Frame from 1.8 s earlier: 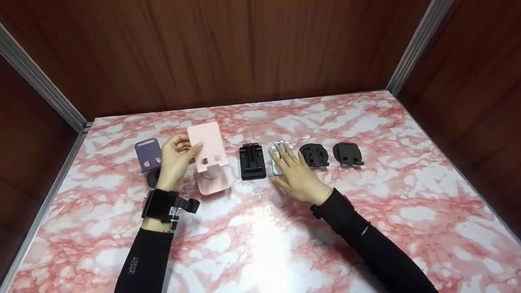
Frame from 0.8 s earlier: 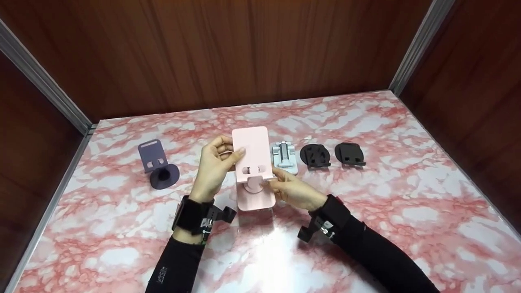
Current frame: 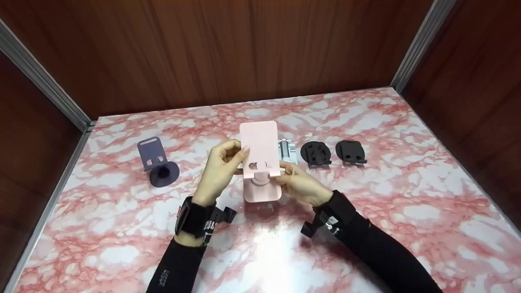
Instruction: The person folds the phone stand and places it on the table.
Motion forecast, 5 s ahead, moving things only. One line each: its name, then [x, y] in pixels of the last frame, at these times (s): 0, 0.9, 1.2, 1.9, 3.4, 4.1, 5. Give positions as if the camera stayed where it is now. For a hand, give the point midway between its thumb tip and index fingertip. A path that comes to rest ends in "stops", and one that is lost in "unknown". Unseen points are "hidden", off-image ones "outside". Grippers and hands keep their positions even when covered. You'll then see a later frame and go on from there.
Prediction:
pink phone stand: [260, 160] [267, 159] [267, 160] [268, 160] [270, 166] [274, 164] [274, 163]
left hand: [254, 150] [258, 157] [259, 158] [261, 159] [262, 151] [269, 157] [269, 161]
right hand: [270, 170] [282, 154] [285, 150] [285, 151] [281, 158] stops

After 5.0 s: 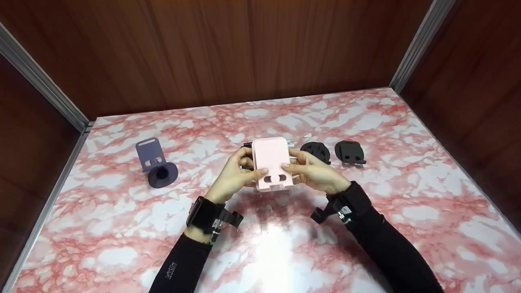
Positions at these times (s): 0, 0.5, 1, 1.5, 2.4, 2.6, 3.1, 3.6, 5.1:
pink phone stand: [273, 164] [273, 165] [272, 164] [240, 147] [224, 162] stops
left hand: [268, 161] [268, 161] [267, 159] [234, 142] [221, 154] [218, 151] [218, 136] [239, 144] [166, 142]
right hand: [281, 157] [282, 160] [283, 159] [289, 145] [292, 148] [292, 149] [291, 150] [289, 152] [294, 152]

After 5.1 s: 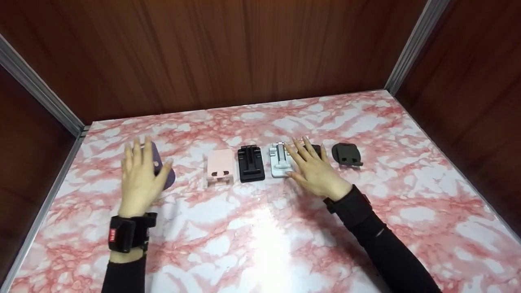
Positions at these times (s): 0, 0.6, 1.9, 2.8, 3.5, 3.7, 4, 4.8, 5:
purple phone stand with round base: [158, 164] [158, 164] [170, 165] [237, 160] [260, 161] [260, 162] stops
left hand: [162, 146] [136, 153] [161, 156] [228, 151] [252, 153] [251, 154] [253, 156] stops

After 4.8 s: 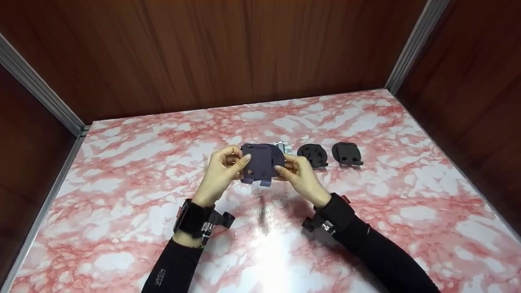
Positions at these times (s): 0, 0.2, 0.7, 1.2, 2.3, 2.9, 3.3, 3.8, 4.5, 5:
left hand: [251, 158] [252, 159] [255, 162] [256, 164] [259, 166] [262, 164] [263, 163] [266, 163] [263, 162] [264, 158]

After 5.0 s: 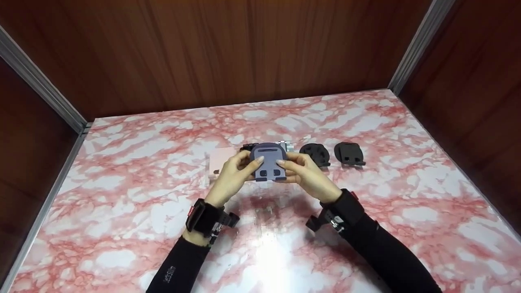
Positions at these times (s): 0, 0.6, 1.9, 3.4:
purple phone stand with round base: [268, 162] [268, 164] [267, 167] [189, 154]
left hand: [266, 157] [267, 160] [266, 162] [189, 148]
right hand: [278, 158] [277, 159] [276, 162] [287, 150]

